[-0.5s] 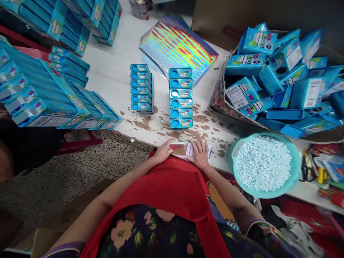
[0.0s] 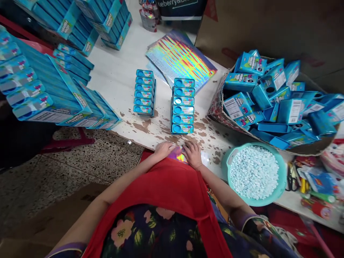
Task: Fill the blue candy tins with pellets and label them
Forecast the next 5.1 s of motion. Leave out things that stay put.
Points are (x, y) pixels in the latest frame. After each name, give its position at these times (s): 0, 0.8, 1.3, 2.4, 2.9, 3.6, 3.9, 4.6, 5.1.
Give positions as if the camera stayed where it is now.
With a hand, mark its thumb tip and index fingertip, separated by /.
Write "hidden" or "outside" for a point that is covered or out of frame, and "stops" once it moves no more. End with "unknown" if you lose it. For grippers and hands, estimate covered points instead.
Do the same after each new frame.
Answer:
holographic label sticker: hidden (185, 156) (181, 139) (181, 128) stops
holographic label sticker: hidden hidden hidden hidden hidden hidden (182, 153) (179, 127) (182, 120)
left hand: (174, 146)/(173, 147) (173, 145)/(173, 145) (178, 141)/(180, 143) (177, 146)/(170, 128) (176, 145)/(175, 148) (176, 144)/(175, 146) (175, 143)/(176, 146) (171, 128)/(173, 126) (169, 119)/(169, 118)
right hand: (183, 151)/(184, 144) (190, 158)/(188, 159) (187, 140)/(188, 140) (188, 124)/(193, 123) (180, 151)/(179, 145) (181, 156)/(179, 149) (183, 153)/(184, 153) (186, 126)/(187, 127) (186, 116)/(196, 114)

